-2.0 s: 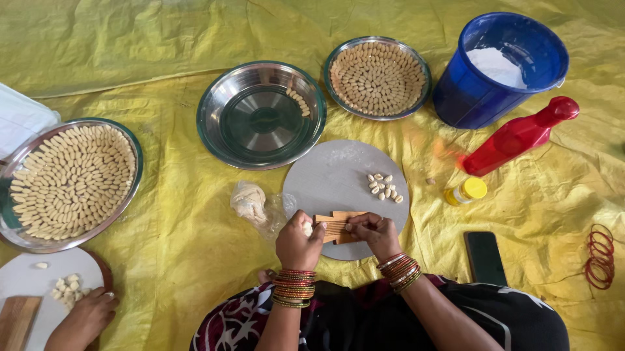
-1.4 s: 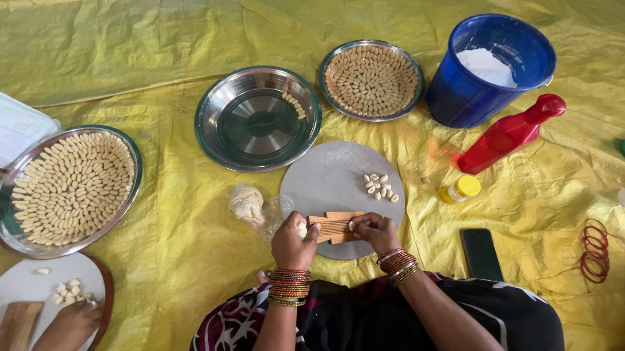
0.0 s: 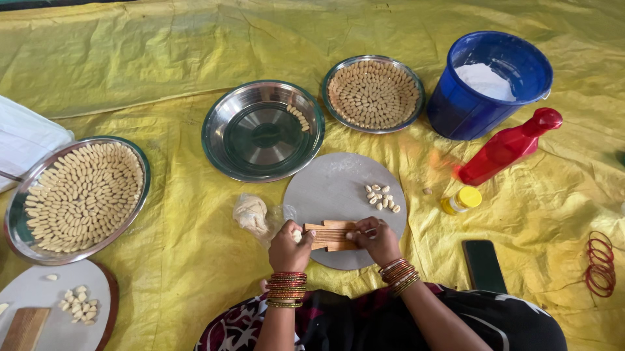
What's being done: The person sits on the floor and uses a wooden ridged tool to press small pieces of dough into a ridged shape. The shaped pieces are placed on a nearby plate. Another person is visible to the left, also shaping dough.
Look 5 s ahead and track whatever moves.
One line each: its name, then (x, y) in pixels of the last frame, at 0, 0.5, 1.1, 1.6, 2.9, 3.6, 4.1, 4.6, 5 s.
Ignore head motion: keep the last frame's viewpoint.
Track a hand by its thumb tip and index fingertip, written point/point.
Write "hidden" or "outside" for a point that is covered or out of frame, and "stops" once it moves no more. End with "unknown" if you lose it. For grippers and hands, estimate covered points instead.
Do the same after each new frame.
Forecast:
ridged wooden paddle: (329, 236) (322, 236) (318, 237) (322, 238) (313, 231) stops
hand-sized dough lump: (297, 236) (293, 235) (290, 234) (288, 234) (330, 251) stops
small dough piece: (357, 234) (357, 236) (355, 239) (383, 209) stops
left hand: (314, 231)/(302, 235) (310, 230)/(299, 236) (306, 229)/(296, 234) (304, 231)/(294, 235) (324, 217)/(340, 215) (347, 231)/(344, 222) (342, 237)/(341, 216) (341, 224)/(344, 238) (340, 225)/(338, 240)
right hand: (352, 237)/(360, 231) (362, 231)/(359, 227) (358, 238)/(357, 237) (390, 212)/(384, 209) (335, 249)/(330, 234) (349, 239)/(345, 232) (373, 210)/(372, 206) (373, 214)/(367, 202) (363, 219)/(357, 212)

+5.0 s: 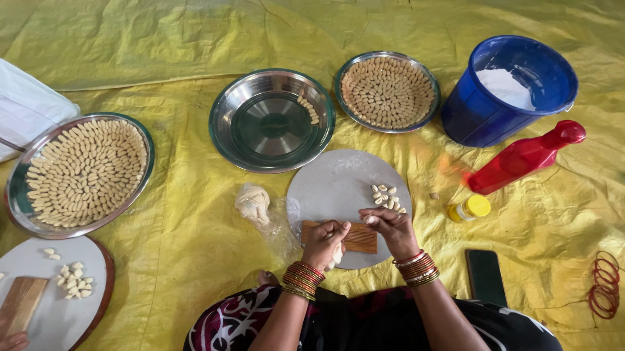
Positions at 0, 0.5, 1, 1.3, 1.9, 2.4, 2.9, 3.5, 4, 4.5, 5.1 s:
ridged wooden paddle: (340, 236) (340, 236) (340, 236) (340, 236) (340, 236) (340, 236) (326, 285) (314, 308) (333, 302) (367, 255) (386, 264)
hand-sized dough lump: (336, 254) (338, 254) (336, 253) (336, 250) (324, 245) (312, 244) (312, 248) (312, 252) (320, 236) stops
small dough piece: (371, 219) (349, 232) (350, 233) (353, 234) (373, 212) (377, 213) (375, 224) (374, 237) (362, 240) (364, 237) (369, 236)
left hand: (347, 225)/(343, 240) (349, 231)/(350, 238) (346, 232)/(346, 240) (347, 231)/(344, 237) (323, 222)/(325, 215) (315, 220)/(309, 212) (306, 237)/(298, 224) (325, 232)/(314, 236) (339, 235)/(325, 237) stops
right hand: (370, 221)/(364, 213) (355, 237)/(348, 224) (353, 239)/(351, 230) (354, 236)/(354, 230) (376, 215)/(372, 206) (377, 211)/(372, 211) (363, 240)/(360, 236) (376, 237)/(374, 233) (365, 240)/(365, 235) (367, 236)/(367, 234) (376, 237)/(375, 234)

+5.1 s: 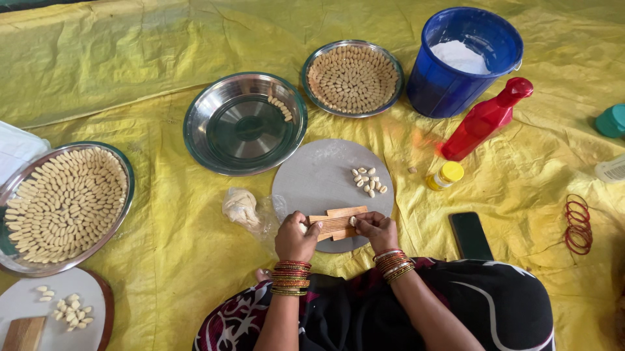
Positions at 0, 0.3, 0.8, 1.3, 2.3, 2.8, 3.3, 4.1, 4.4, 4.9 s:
small dough piece: (353, 221) (355, 221) (357, 220) (353, 221) (367, 214) (364, 212) (370, 208) (368, 209) (369, 210) (372, 206)
right hand: (359, 220)/(357, 218) (362, 219)/(361, 217) (365, 220)/(366, 219) (354, 220)/(358, 215) (367, 211)/(364, 213) (367, 212)/(362, 209) (372, 207)/(367, 204) (366, 208)/(364, 221) (368, 210)/(363, 203) (373, 208)/(372, 203)

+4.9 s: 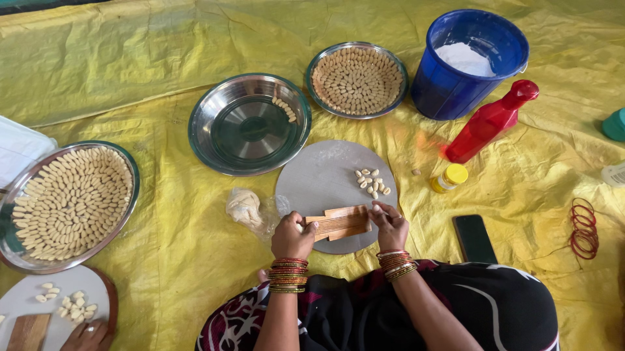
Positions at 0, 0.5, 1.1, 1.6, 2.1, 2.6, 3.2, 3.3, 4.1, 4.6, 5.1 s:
ridged wooden paddle: (332, 225) (331, 225) (322, 224) (321, 225) (317, 225) (315, 223) (317, 229) (318, 229) (321, 236) stops
hand-sized dough lump: (299, 227) (299, 227) (291, 228) (292, 228) (293, 229) (292, 231) (290, 235) (290, 236) (289, 237) hidden hidden
small dough piece: (375, 207) (371, 210) (367, 212) (365, 210) (343, 221) (340, 221) (345, 221) (346, 221) (352, 220) stops
left hand: (316, 223)/(302, 229) (316, 223)/(302, 229) (308, 224)/(295, 229) (308, 224)/(296, 228) (309, 226)/(296, 231) (306, 227)/(293, 231) (305, 229)/(291, 225) (304, 231)/(290, 226) (303, 234)/(290, 233) stops
right hand: (376, 209)/(375, 204) (373, 212)/(373, 207) (371, 208)/(365, 207) (364, 209)/(358, 212) (346, 221)/(344, 217) (341, 221)/(342, 218) (349, 221)/(349, 218) (350, 219)/(352, 217) (362, 221)/(358, 220) (351, 223)/(358, 218) (353, 225)/(356, 221)

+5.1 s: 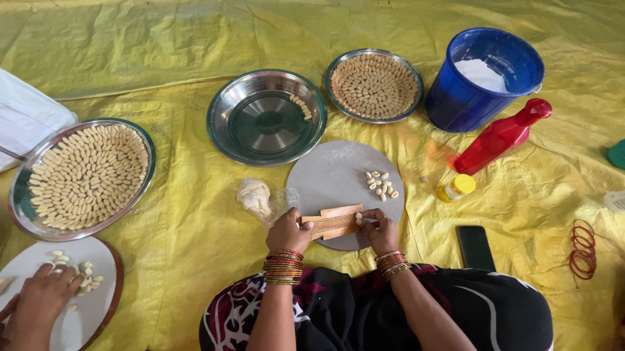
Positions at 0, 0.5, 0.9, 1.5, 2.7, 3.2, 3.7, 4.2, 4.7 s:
hand-sized dough lump: hidden hidden hidden hidden (334, 243) (326, 236) (328, 238) (318, 237) (308, 236)
small dough piece: (358, 216) (373, 209) (373, 211) (358, 218) (347, 226) (372, 211) (373, 210) (358, 218) (364, 217)
left hand: (310, 223)/(298, 220) (307, 222)/(295, 220) (309, 217)/(297, 225) (327, 217)/(322, 222) (343, 225)/(339, 229) (326, 214)/(321, 212) (325, 214)/(324, 216) (308, 225)/(296, 213) (314, 213)/(307, 214)
right hand: (358, 221)/(362, 217) (378, 214)/(376, 209) (375, 213)/(375, 209) (360, 218)/(360, 213) (348, 227)/(348, 223) (374, 212)/(373, 206) (375, 208)/(375, 205) (359, 220)/(359, 216) (365, 216)/(365, 214)

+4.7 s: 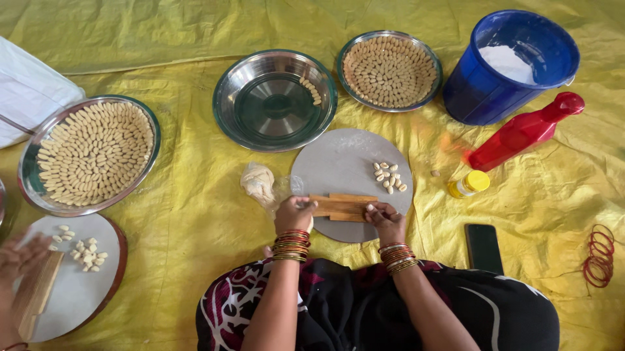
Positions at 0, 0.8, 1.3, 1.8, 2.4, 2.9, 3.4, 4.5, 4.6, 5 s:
hand-sized dough lump: (310, 225) (310, 218) (310, 213) (309, 213) (307, 214) hidden hidden hidden (327, 222) (339, 209)
small dough piece: (369, 208) (357, 208) (358, 209) (364, 209) (368, 212) (370, 209) (372, 211) (393, 184) (395, 180) hidden
left hand: (317, 203)/(310, 203) (332, 205)/(317, 205) (327, 207)/(311, 201) (326, 208)/(311, 203) (325, 210)/(311, 207) (325, 209)/(312, 212) (324, 208)/(309, 214) (323, 203)/(316, 199) (331, 195)/(326, 198) (329, 185)/(337, 181)
right hand: (370, 207)/(370, 205) (361, 208)/(360, 205) (363, 208)/(363, 205) (370, 209)/(370, 205) (377, 213)/(377, 209) (371, 211)/(373, 203) (377, 212)/(376, 208) (397, 181)/(398, 175) (399, 178)/(398, 172) (349, 221)/(345, 206)

